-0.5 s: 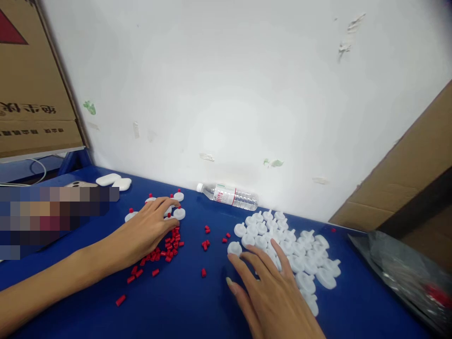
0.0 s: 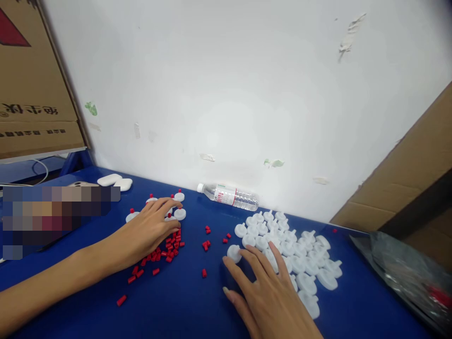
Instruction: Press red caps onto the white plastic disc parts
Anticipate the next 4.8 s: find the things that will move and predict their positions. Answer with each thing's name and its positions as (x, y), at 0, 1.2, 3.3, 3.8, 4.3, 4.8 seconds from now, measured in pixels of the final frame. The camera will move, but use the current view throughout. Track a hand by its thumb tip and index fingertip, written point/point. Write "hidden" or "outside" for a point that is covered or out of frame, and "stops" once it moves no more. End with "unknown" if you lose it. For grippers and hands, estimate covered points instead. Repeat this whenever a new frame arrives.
white plastic disc with spout: (234, 252) (239, 274) hidden hidden (214, 290) (192, 210)
left hand: (176, 224)/(178, 230) (173, 227)/(175, 234) (194, 308)/(207, 310) unknown
right hand: (230, 288)/(222, 259) (247, 274)/(233, 267) unknown

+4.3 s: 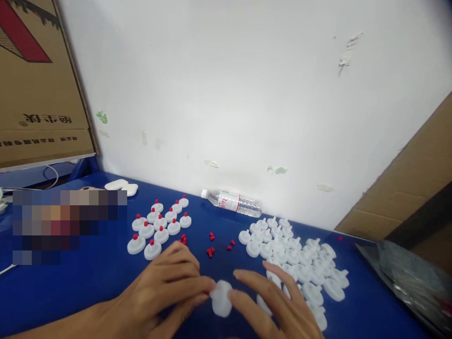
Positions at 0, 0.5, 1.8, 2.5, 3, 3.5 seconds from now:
white plastic disc with spout: (222, 298) (196, 216) hidden (196, 212) stops
white plastic disc with spout: hidden hidden (249, 253) hidden hidden (237, 251)
small red cap: hidden hidden (212, 235) (233, 262) (233, 275) hidden
left hand: (196, 283)/(222, 288) (195, 209)/(197, 213) (198, 234)/(203, 241) (234, 266)/(241, 274) (209, 272)/(223, 287) (227, 242)/(227, 249)

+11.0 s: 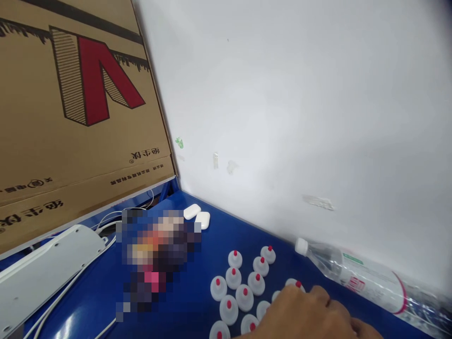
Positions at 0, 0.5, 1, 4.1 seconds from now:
white plastic disc with spout: hidden (310, 289) (340, 294) outside
small red cap: hidden (325, 299) (349, 310) outside
left hand: (348, 334)/(343, 332) (297, 321)/(315, 318) (287, 292)/(300, 311) outside

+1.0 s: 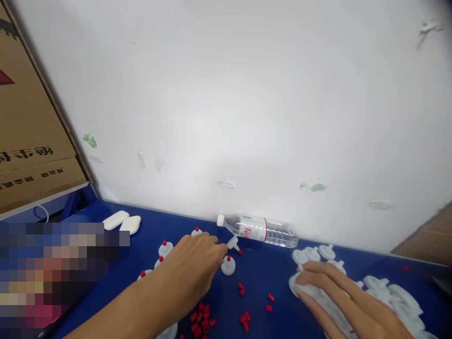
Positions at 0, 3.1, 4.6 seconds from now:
white plastic disc with spout: (232, 243) (238, 275) (238, 275)
small red cap: (239, 251) (249, 283) (249, 283)
white plastic disc with spout: hidden outside (207, 285)
left hand: (206, 259)/(214, 269) outside (206, 288)/(205, 301)
right hand: (322, 305)/(298, 283) outside outside/(280, 331)

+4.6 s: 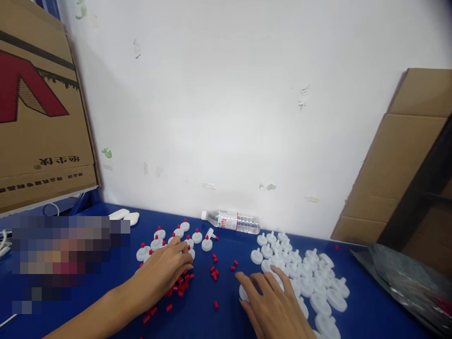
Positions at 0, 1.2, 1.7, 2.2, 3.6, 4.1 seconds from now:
white plastic disc with spout: (244, 292) hidden hidden (216, 310) (207, 271) (200, 262)
small red cap: hidden hidden (211, 308) (204, 298) (208, 263) (199, 254)
left hand: (190, 260)/(189, 271) (211, 308)/(226, 317) (211, 304)/(222, 307) (205, 297)/(210, 307) (194, 290)/(213, 277) (194, 284)/(209, 264)

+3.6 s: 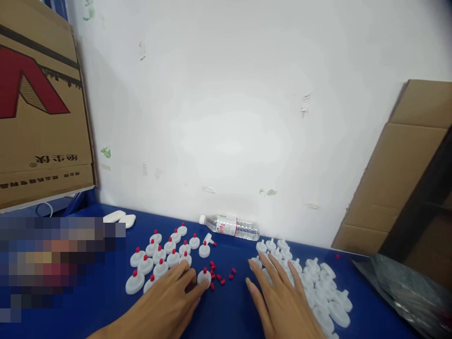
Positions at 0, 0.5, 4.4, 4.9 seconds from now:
white plastic disc with spout: (204, 279) (197, 268) (198, 265) (198, 265)
small red cap: (205, 270) (196, 260) stops
white plastic disc with spout: hidden (249, 281) (220, 328) (197, 280)
small red cap: hidden hidden (204, 321) (201, 291)
left hand: (189, 299)/(210, 286) (189, 292)/(206, 271) (213, 323)/(203, 325) (189, 269)/(197, 279)
right hand: (253, 284)/(249, 261) (251, 287)/(242, 270) outside/(218, 301) (232, 312)/(217, 290)

